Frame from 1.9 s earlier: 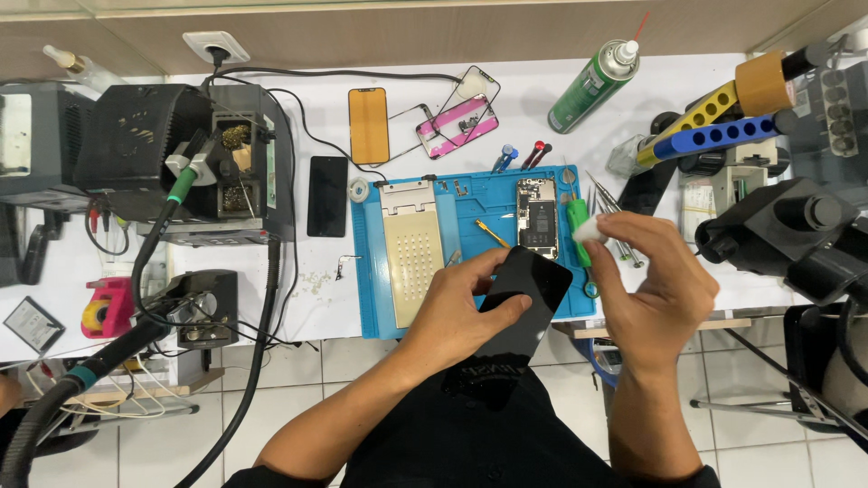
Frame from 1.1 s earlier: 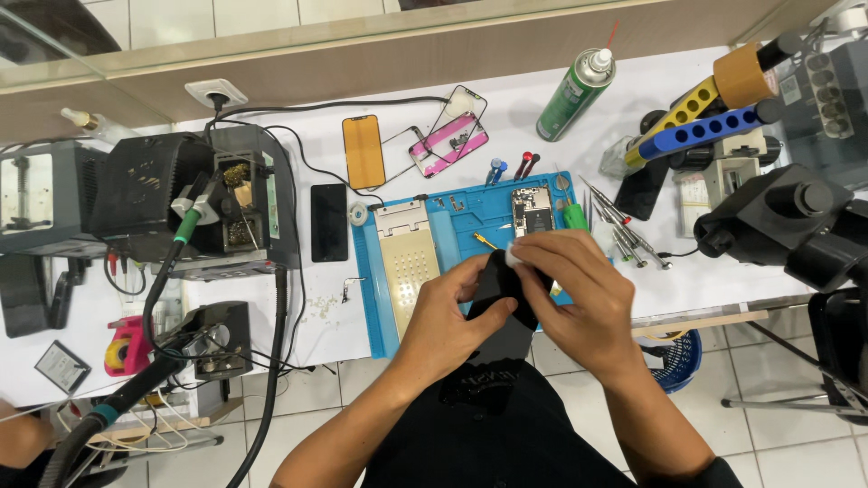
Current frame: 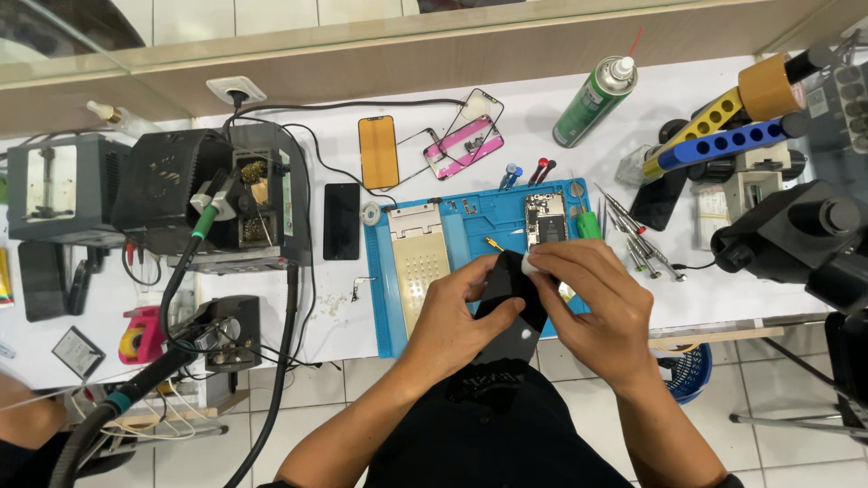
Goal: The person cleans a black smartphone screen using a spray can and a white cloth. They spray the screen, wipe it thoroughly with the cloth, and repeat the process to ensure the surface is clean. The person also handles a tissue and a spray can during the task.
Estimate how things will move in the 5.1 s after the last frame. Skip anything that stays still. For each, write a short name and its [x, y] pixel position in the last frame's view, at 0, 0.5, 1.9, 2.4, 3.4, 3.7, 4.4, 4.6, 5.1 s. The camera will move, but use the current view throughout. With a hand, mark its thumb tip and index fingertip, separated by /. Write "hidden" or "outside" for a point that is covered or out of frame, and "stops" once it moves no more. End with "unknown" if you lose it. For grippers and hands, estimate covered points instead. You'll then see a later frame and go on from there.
black smartphone screen: [503, 325] [499, 338] [506, 322] [500, 317] [511, 320] [518, 312] [515, 296] [515, 301] [511, 303]
small folded white tissue: [529, 263] [496, 264] [551, 286] [548, 295] [559, 295] [545, 288] [531, 303] [540, 291] [542, 286]
left hand: [525, 312]/[527, 272] [521, 310]/[520, 268] [521, 294]/[524, 260] [511, 286]/[515, 257] [515, 279]/[520, 251] [520, 302]/[521, 255] [513, 300]/[504, 241] stops
right hand: [530, 273]/[526, 272] [506, 276]/[500, 274] [556, 292]/[550, 294] [555, 305]/[547, 304] [563, 307]/[566, 296] [550, 298]/[542, 290] [551, 304]/[536, 307] [561, 298]/[546, 299] [566, 292]/[547, 299]

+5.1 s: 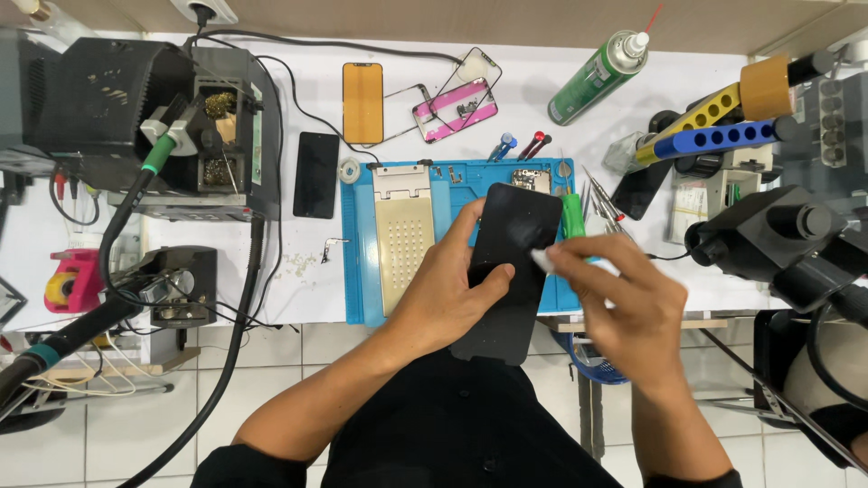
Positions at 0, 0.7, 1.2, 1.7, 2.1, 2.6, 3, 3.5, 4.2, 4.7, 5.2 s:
black smartphone screen: [507, 274] [513, 274] [512, 271] [509, 276] [509, 273] [526, 277] [529, 274] [530, 276] [532, 281] [535, 282] [539, 286]
small folded white tissue: [542, 259] [549, 251] [528, 284] [536, 252] [530, 269] [545, 289] [540, 287] [564, 250] [564, 254] [545, 297] [575, 265]
left hand: [507, 267]/[502, 203] [513, 269]/[511, 202] [510, 268]/[508, 203] [510, 269]/[509, 205] [515, 268]/[514, 207] [529, 270]/[532, 220] [528, 261]/[538, 228] [529, 262]/[539, 232] [533, 264]/[547, 244] [536, 269]/[552, 251] [542, 267]/[557, 251]
right hand: [566, 267]/[547, 272] [564, 265]/[550, 268] [551, 285]/[535, 289] [554, 263]/[542, 263] [548, 272]/[539, 273] [559, 290]/[554, 289] [557, 286]/[551, 286] [580, 259]/[570, 262] [581, 265]/[571, 264] [566, 295]/[554, 297] [589, 275]/[579, 275]

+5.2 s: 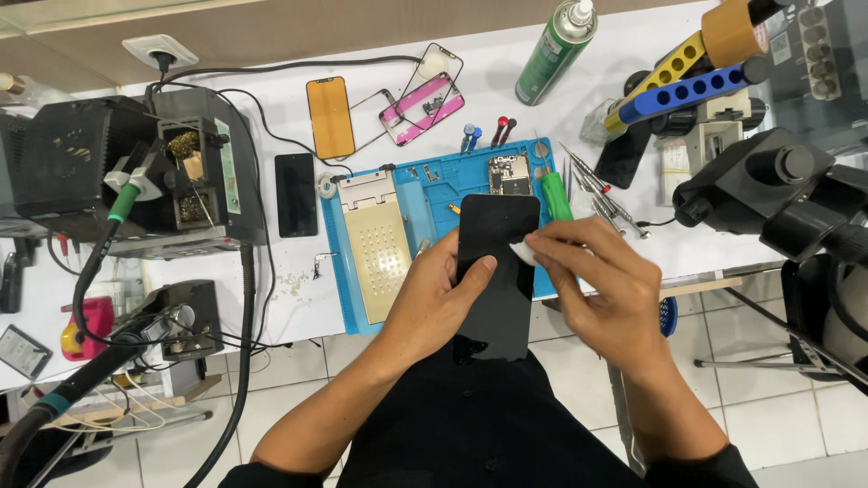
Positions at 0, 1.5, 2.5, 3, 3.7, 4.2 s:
black smartphone screen: [494, 278] [495, 274] [449, 277] [459, 282] [506, 277] [531, 271]
small folded white tissue: [523, 252] hidden [509, 257] [516, 240] [560, 243] [614, 263]
left hand: [492, 259]/[509, 240] [492, 259]/[503, 246] [446, 264]/[460, 246] [459, 268]/[472, 252] [507, 261]/[515, 251] [530, 255]/[533, 236]
right hand: [540, 260]/[526, 263] [510, 273]/[513, 280] [513, 257]/[514, 264] [513, 249]/[515, 259] [559, 239]/[549, 255] [605, 276]/[613, 261]

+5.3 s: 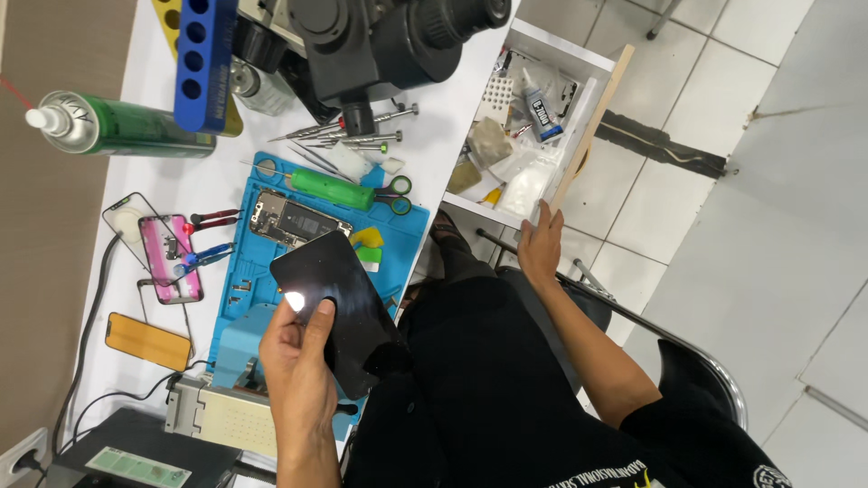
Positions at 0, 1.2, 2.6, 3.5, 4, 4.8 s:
black smartphone screen: [339, 312] [344, 349] [330, 345] [350, 328] [350, 331] [296, 379]
clear plastic bag of wipes: hidden hidden hidden hidden [495, 106] [408, 130]
left hand: [328, 309]/[321, 282] [336, 349]/[315, 335] [326, 345]/[304, 331] [345, 328]/[320, 311] [345, 330]/[322, 319] [290, 385]/[271, 373]
right hand: [528, 227]/[543, 207] [555, 138]/[556, 135] [561, 177]/[583, 161] [530, 130]/[521, 124] [502, 106]/[507, 100] [431, 124]/[431, 107]

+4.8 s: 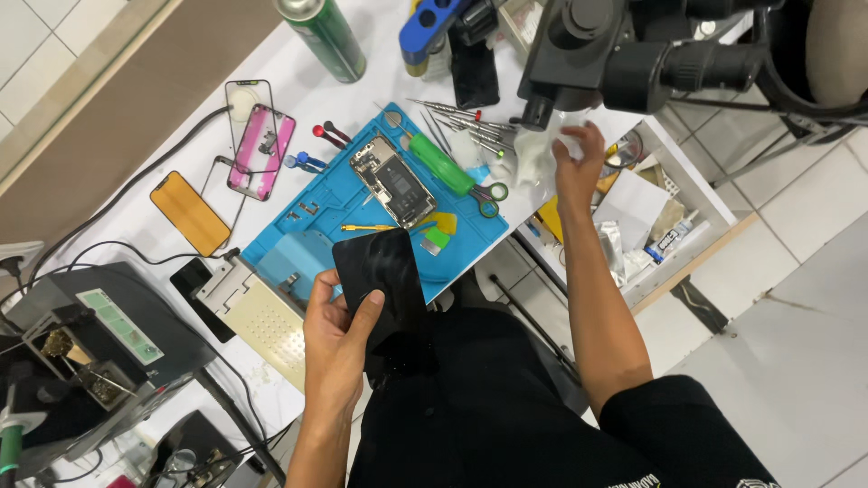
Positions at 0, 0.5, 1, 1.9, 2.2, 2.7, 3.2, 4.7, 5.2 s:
black smartphone screen: [385, 301] [361, 326] [330, 348] [334, 347] [283, 344] [262, 369] [277, 403] [241, 373] [245, 373]
green spray can: [323, 35] [323, 35] [323, 35] [323, 35] [323, 35] [323, 35] [306, 30] [447, 307] [445, 312]
clear plastic bag of wipes: [537, 152] [538, 153] [539, 145] [518, 191] [523, 160] stops
white cleaning cloth: hidden hidden hidden [533, 168] [402, 243] [373, 262] stops
left hand: [379, 303]/[364, 285] [356, 325]/[343, 304] [325, 346]/[311, 323] [321, 327]/[309, 303] [273, 339]/[256, 320] [251, 367]/[233, 349] [268, 403]/[256, 382] [226, 367]/[212, 351] [231, 365]/[216, 351]
right hand: [560, 157]/[570, 143] [534, 202]/[536, 191] [536, 181]/[534, 182] [553, 141]/[552, 141] [427, 233]/[411, 231] [415, 213]/[412, 209] [265, 57]/outside [413, 296]/[399, 250] [415, 300]/[402, 259]

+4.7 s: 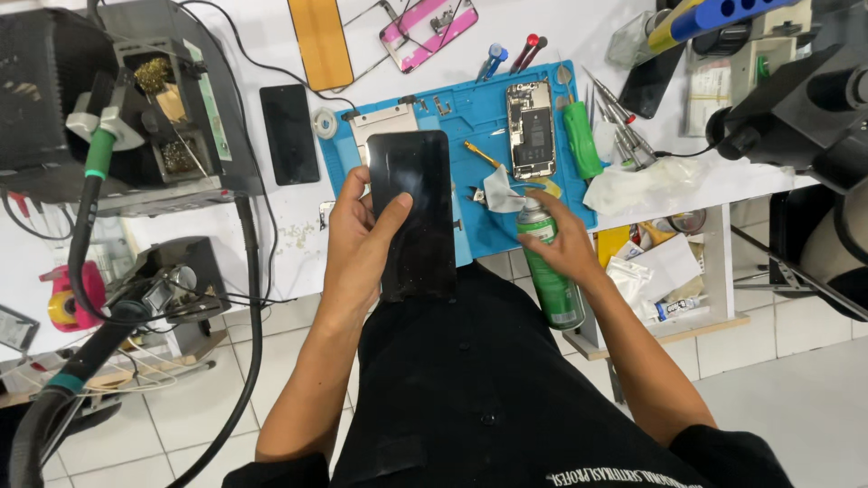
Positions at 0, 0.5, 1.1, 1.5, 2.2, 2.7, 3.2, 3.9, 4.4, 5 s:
black smartphone screen: [412, 216] [411, 217] [423, 219] [408, 214] [409, 249] [416, 248] [429, 214] [467, 192] [471, 197] [474, 208]
green spray can: [549, 266] [554, 268] [554, 262] [567, 254] outside outside outside stops
white cleaning cloth: [502, 191] [502, 191] [502, 191] [502, 191] [502, 191] [502, 191] [494, 195] [471, 166] [447, 218] [454, 161]
left hand: [404, 201]/[395, 178] [404, 202]/[393, 180] [417, 205]/[407, 184] [400, 204]/[389, 181] [400, 236]/[383, 210] [408, 234]/[396, 206] [416, 197]/[415, 167] [440, 184]/[472, 156] [389, 172]/[472, 148] [395, 167]/[482, 148]
right hand: [516, 240]/[529, 194] [516, 245]/[525, 203] [516, 241]/[526, 196] [525, 241]/[533, 191] outside outside [504, 197]/[500, 194] [494, 173]/[490, 171] [471, 208]/[454, 216] [480, 174]/[459, 179]

